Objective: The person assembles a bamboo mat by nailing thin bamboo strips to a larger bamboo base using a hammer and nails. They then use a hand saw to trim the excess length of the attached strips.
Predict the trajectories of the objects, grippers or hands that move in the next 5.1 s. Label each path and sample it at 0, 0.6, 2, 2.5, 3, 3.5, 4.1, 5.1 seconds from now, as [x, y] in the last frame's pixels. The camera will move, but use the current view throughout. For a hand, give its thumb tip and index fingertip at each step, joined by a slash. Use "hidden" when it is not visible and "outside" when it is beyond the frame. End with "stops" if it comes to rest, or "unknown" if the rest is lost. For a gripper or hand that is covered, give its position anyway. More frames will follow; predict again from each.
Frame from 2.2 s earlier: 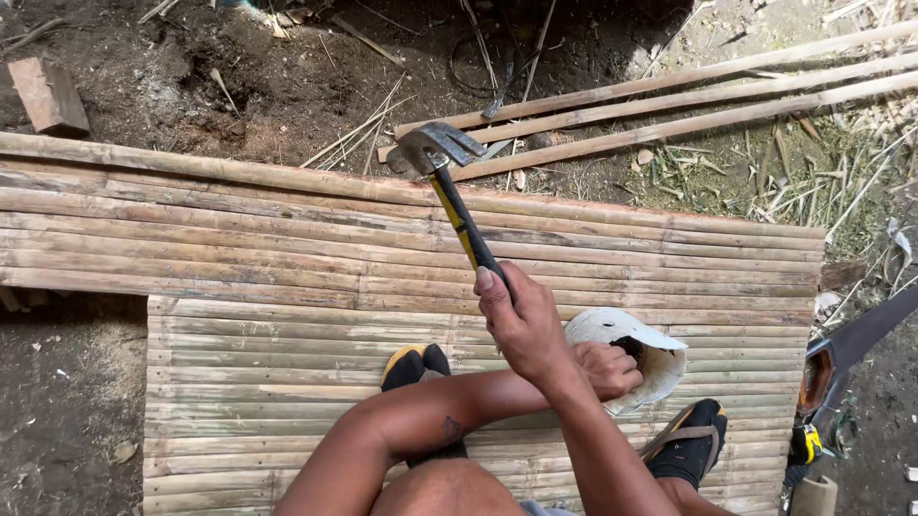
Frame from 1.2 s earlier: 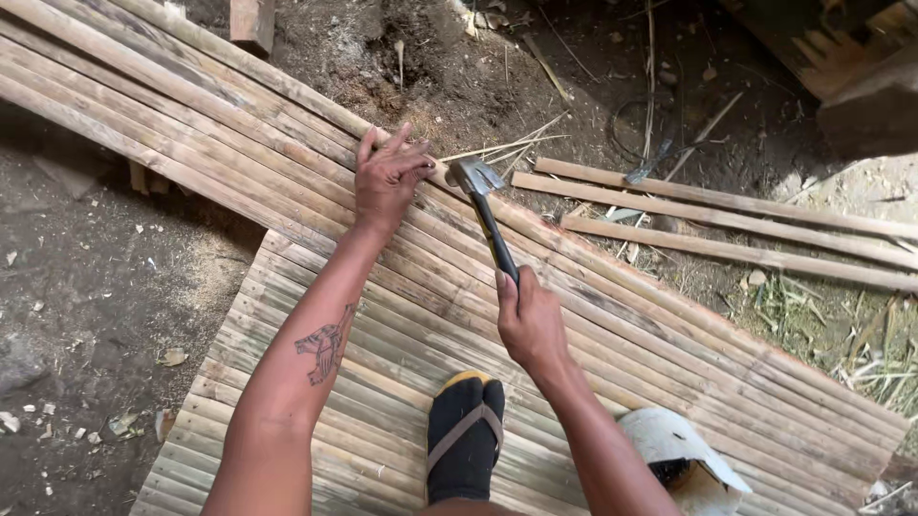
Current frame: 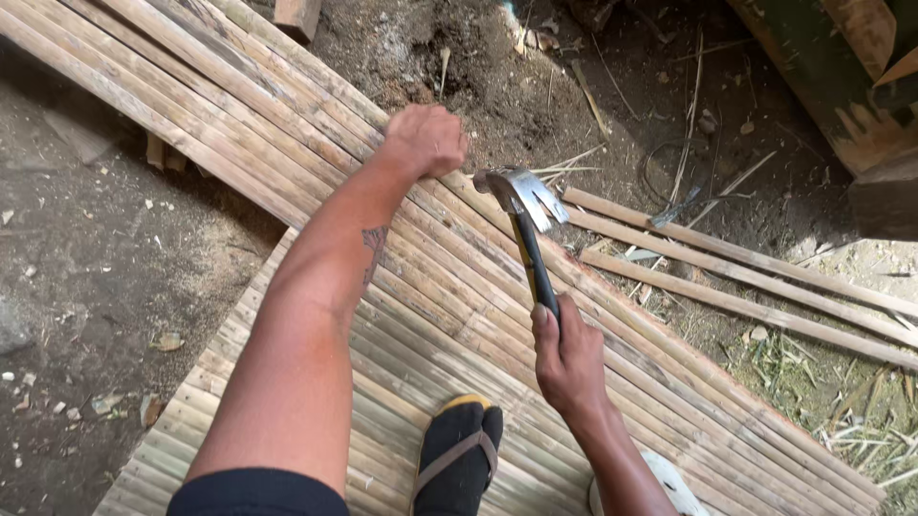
claw hammer with yellow and black handle: [528, 248] [510, 253] [909, 472] [800, 425] [626, 339] [438, 208] [432, 182] [453, 183]
left hand: [460, 141]/[438, 162] [449, 153]/[439, 165] outside outside [571, 374]/[557, 373] [368, 139]/[366, 131] [364, 135]/[375, 123] [339, 99]/[341, 95]
right hand: [541, 317]/[545, 328] [522, 277]/[528, 285] outside [779, 491]/[747, 508] [632, 404]/[627, 426] [450, 248]/[465, 262] [451, 232]/[456, 248] [434, 219]/[435, 219]

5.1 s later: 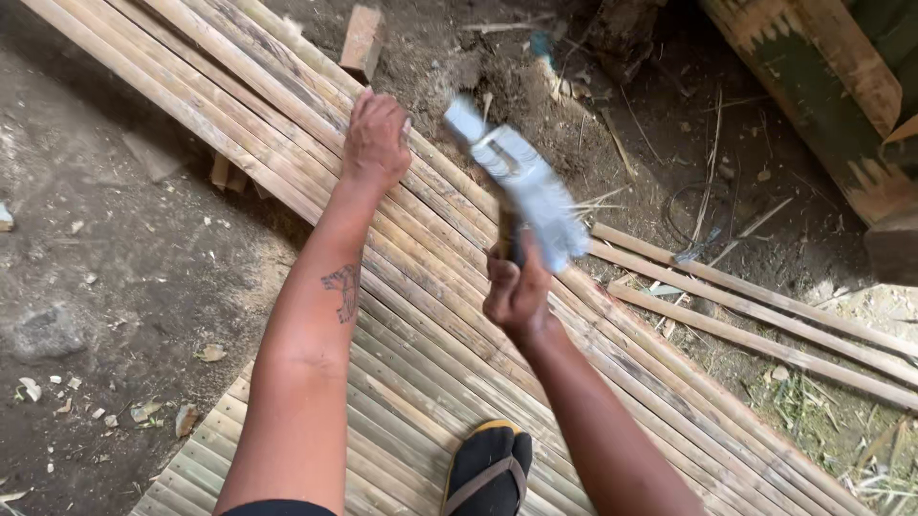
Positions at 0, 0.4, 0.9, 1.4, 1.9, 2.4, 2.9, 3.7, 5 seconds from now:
claw hammer with yellow and black handle: [516, 208] [648, 304] [680, 482] [694, 489] stops
long thin bamboo strip: [760, 294] [760, 294] [760, 294] [865, 350] outside outside outside outside [427, 204]
left hand: [402, 126]/[403, 122] [458, 143]/[434, 122] [722, 335]/[709, 330] [759, 329]/[764, 316] [872, 460]/[826, 453] [658, 320]/[620, 316] [516, 260]/[493, 285] [843, 180]/[801, 214] [582, 324]/[580, 321]
right hand: [495, 240]/[493, 241] [693, 365]/[710, 358] outside [798, 501]/[786, 496] outside outside [907, 434]/[844, 418] unknown

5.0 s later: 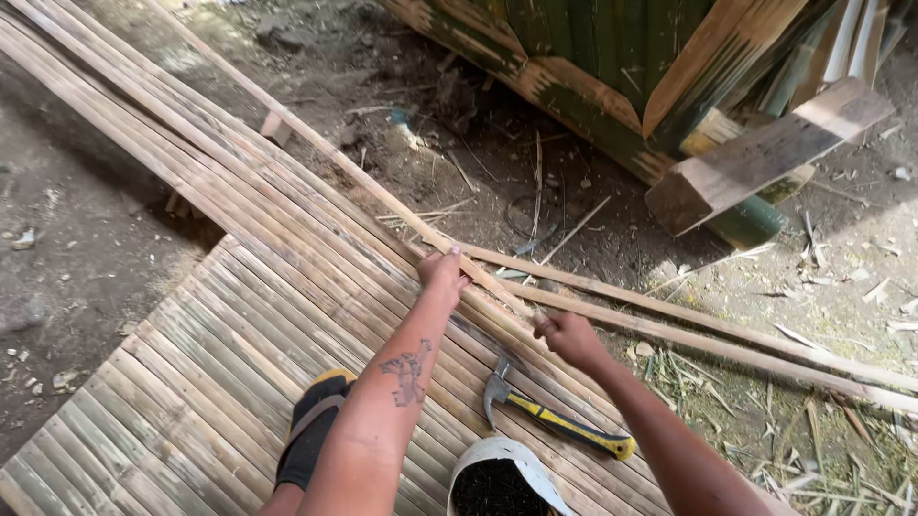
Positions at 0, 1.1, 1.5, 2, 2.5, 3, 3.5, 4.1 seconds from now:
claw hammer with yellow and black handle: [548, 416] [616, 397] [814, 507] [855, 507] [830, 474] [844, 496] [853, 510] [856, 512]
long thin bamboo strip: [351, 172] [578, 301] [578, 301] [587, 322] [576, 315] [574, 316] [572, 320] [602, 325]
left hand: [459, 243]/[461, 245] [547, 484]/[555, 478] [624, 486]/[627, 484] [649, 317]/[635, 320] [615, 282]/[602, 280] [606, 286]/[596, 285] [604, 293]/[593, 298] [745, 395]/[744, 396]
right hand: [540, 315]/[544, 330] [632, 438]/[645, 430] [783, 515]/outside [827, 515]/outside [814, 479]/[821, 480] [819, 483]/[826, 488] [828, 486]/[833, 492] [825, 492]/[831, 497]

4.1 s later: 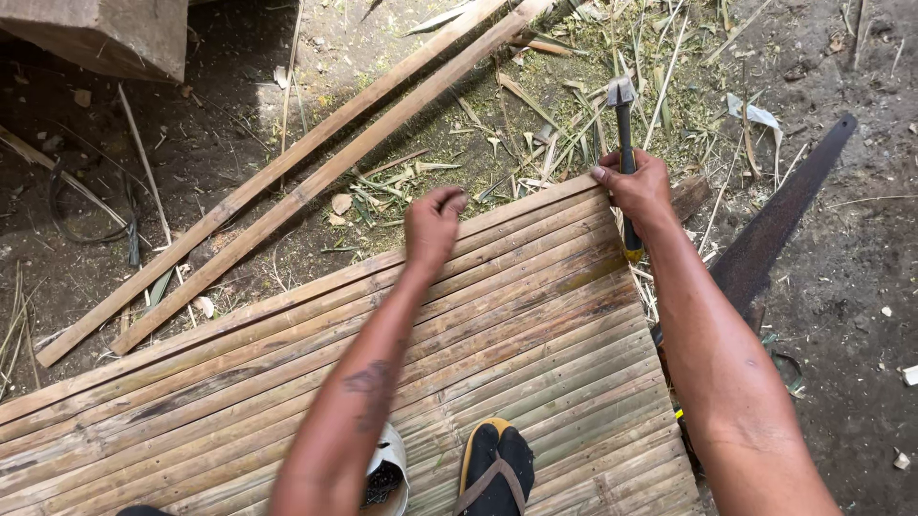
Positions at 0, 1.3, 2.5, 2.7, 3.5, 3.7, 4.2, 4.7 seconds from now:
claw hammer with yellow and black handle: [627, 155] [549, 246] [538, 249] [580, 215] [536, 263] [509, 289] [434, 345] [443, 335]
long thin bamboo strip: [316, 288] [321, 285] [307, 299] [304, 296] [277, 316] stops
left hand: [456, 198]/[460, 195] [488, 220]/[490, 216] [476, 233]/[478, 229] [481, 230]/[475, 223] [442, 249]/[452, 228] [425, 388]/[440, 373] [391, 483]/[390, 469] outside
right hand: [592, 176]/[601, 170] [562, 284]/[572, 294] [551, 277]/[568, 285] [575, 270]/[571, 282] [550, 303]/[561, 305] [523, 320]/[535, 323] [459, 382]/[477, 375] [459, 374]/[480, 370]

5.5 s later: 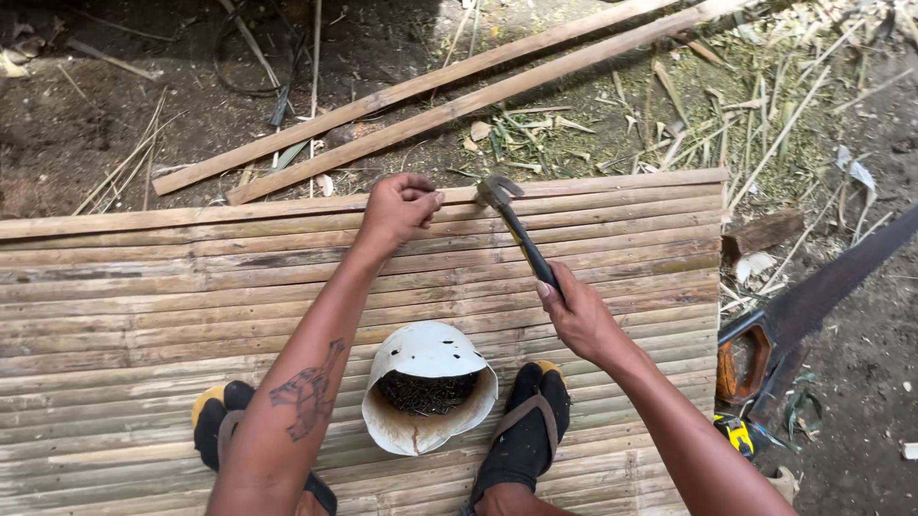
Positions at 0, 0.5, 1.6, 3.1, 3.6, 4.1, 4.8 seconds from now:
claw hammer with yellow and black handle: [525, 241] [526, 232] [529, 208] [518, 205] [514, 224] [481, 251] [453, 245]
long thin bamboo strip: [366, 202] [371, 206] [355, 205] [350, 200] stops
left hand: [440, 198]/[435, 192] [450, 196]/[450, 191] [440, 194]/[432, 186] [438, 193]/[433, 192] [438, 191]/[433, 174] [458, 381]/[461, 367] [419, 407]/[429, 385]
right hand: [540, 286]/[545, 281] [546, 272]/[543, 281] [557, 261]/[563, 274] [532, 249]/[540, 253] [540, 259]/[550, 255] [512, 286]/[524, 286] [487, 280]/[507, 278]

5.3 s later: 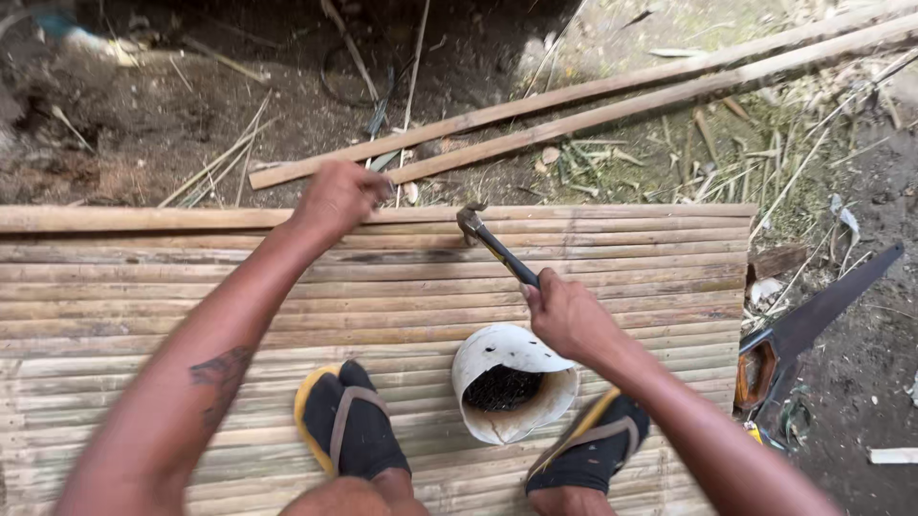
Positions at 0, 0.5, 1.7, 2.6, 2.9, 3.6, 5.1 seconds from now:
claw hammer with yellow and black handle: [502, 254] [405, 260] [403, 242] [431, 204] [409, 213] [411, 223] [343, 216]
long thin bamboo strip: [380, 215] [343, 227] [339, 230] [321, 210] [308, 212] [275, 211] [257, 220]
left hand: [376, 199]/[385, 196] [310, 183]/[309, 187] [355, 225]/[364, 216] [334, 213]/[341, 211] [321, 205]/[331, 215] [116, 156]/[118, 186] [196, 167]/[199, 172]
right hand: [530, 287]/[547, 291] [418, 300]/[433, 308] [418, 290]/[430, 301] [423, 264]/[428, 267] [420, 256]/[424, 260] [429, 251]/[441, 248] [368, 240]/[390, 239]

